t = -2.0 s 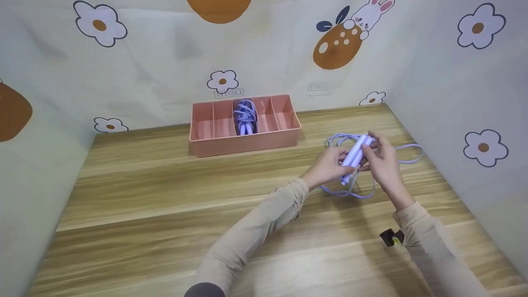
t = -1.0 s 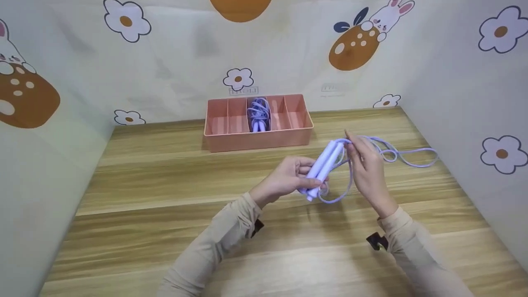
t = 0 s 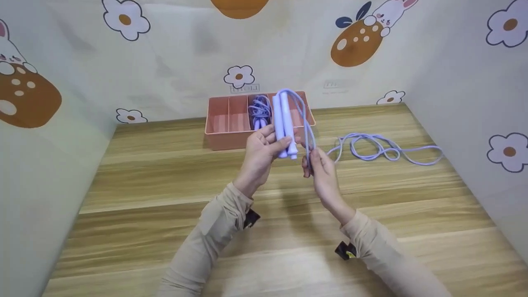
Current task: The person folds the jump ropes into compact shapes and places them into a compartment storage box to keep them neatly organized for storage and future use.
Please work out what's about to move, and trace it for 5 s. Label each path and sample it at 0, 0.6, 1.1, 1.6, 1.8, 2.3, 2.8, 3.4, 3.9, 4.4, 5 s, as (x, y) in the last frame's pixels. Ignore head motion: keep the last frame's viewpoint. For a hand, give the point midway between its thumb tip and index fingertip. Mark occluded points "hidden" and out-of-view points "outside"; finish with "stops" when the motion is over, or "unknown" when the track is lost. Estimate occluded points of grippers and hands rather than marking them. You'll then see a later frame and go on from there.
lavender jump rope: (285, 124) (245, 113) (268, 129) (318, 205) (314, 211) (283, 162) (266, 152) (265, 149) (297, 198) (310, 232) (314, 207)
left hand: (286, 134) (248, 119) (268, 141) (304, 214) (298, 223) (283, 174) (265, 163) (263, 164) (283, 213) (296, 240) (303, 218)
right hand: (303, 151) (285, 178) (290, 183) (298, 178) (300, 166) (295, 167) (313, 187) (329, 198) (324, 194) (325, 178) (310, 167)

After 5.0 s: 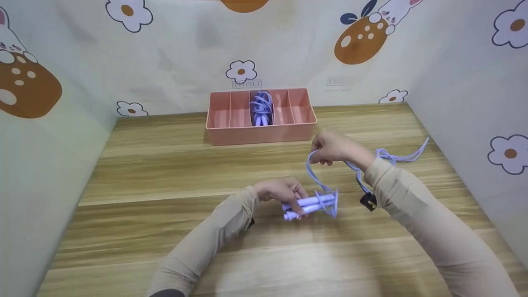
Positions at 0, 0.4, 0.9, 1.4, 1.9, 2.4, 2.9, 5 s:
lavender jump rope: (314, 204) (299, 186) (289, 156) (289, 158) (288, 167) (293, 190) (307, 217) (328, 214)
left hand: (303, 215) (304, 191) (287, 169) (286, 173) (281, 186) (279, 211) (294, 227) (304, 221)
right hand: (310, 164) (292, 171) (294, 179) (303, 199) (318, 206) (341, 202) (324, 178) unknown

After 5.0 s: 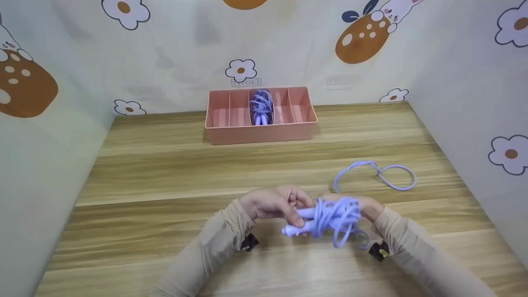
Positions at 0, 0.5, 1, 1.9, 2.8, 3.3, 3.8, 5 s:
lavender jump rope: (328, 217) (326, 257) (321, 212) (303, 155) (302, 156) (309, 180) (322, 223) (329, 224)
left hand: (305, 225) (310, 254) (307, 216) (295, 169) (293, 170) (297, 195) (301, 226) (313, 225)

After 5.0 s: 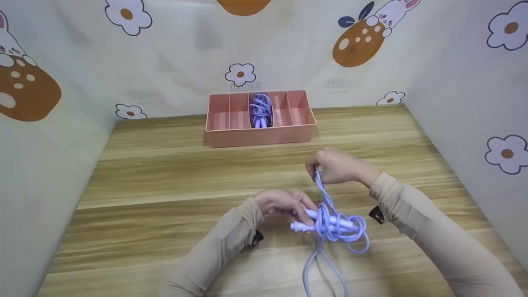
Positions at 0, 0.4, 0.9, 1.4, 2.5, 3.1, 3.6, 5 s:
lavender jump rope: (328, 224) (324, 214) (308, 180) (305, 169) (299, 153) (302, 156) (328, 206) (312, 178)
left hand: (313, 225) (313, 217) (304, 187) (297, 179) (288, 164) (294, 171) (310, 214) (302, 184)
right hand: (316, 180) (318, 173) (318, 169) (319, 177) (308, 188) (320, 220) unknown

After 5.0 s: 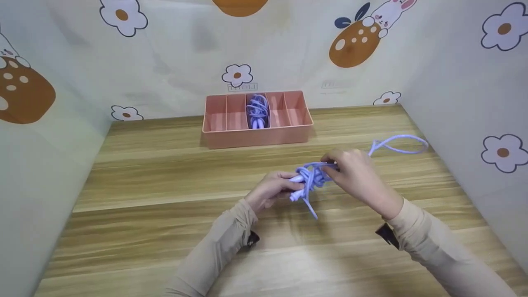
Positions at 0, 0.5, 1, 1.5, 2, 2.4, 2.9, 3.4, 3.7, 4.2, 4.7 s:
lavender jump rope: (310, 178) (308, 165) (304, 154) (302, 155) (327, 218) (326, 245) (320, 206) (313, 184) (310, 174) (301, 168) (304, 177)
left hand: (300, 185) (297, 176) (292, 167) (292, 170) (306, 220) (309, 240) (305, 211) (302, 193) (299, 187) (292, 184) (292, 193)
right hand: (319, 168) (317, 167) (319, 171) (320, 204) (330, 214) (329, 206) (327, 181) (321, 172) (312, 183) (331, 189) (332, 177)

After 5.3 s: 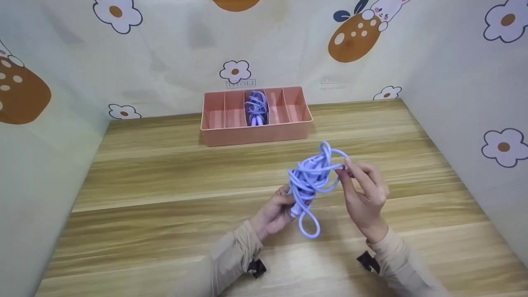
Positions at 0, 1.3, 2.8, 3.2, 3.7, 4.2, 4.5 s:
lavender jump rope: (310, 178) (313, 177) (301, 168) (296, 164) (293, 151) (287, 129) (282, 114)
left hand: (297, 194) (301, 192) (291, 180) (287, 177) (284, 170) (277, 148) (273, 133)
right hand: (339, 166) (338, 178) (312, 174) (304, 171) (299, 156) (292, 135) (291, 118)

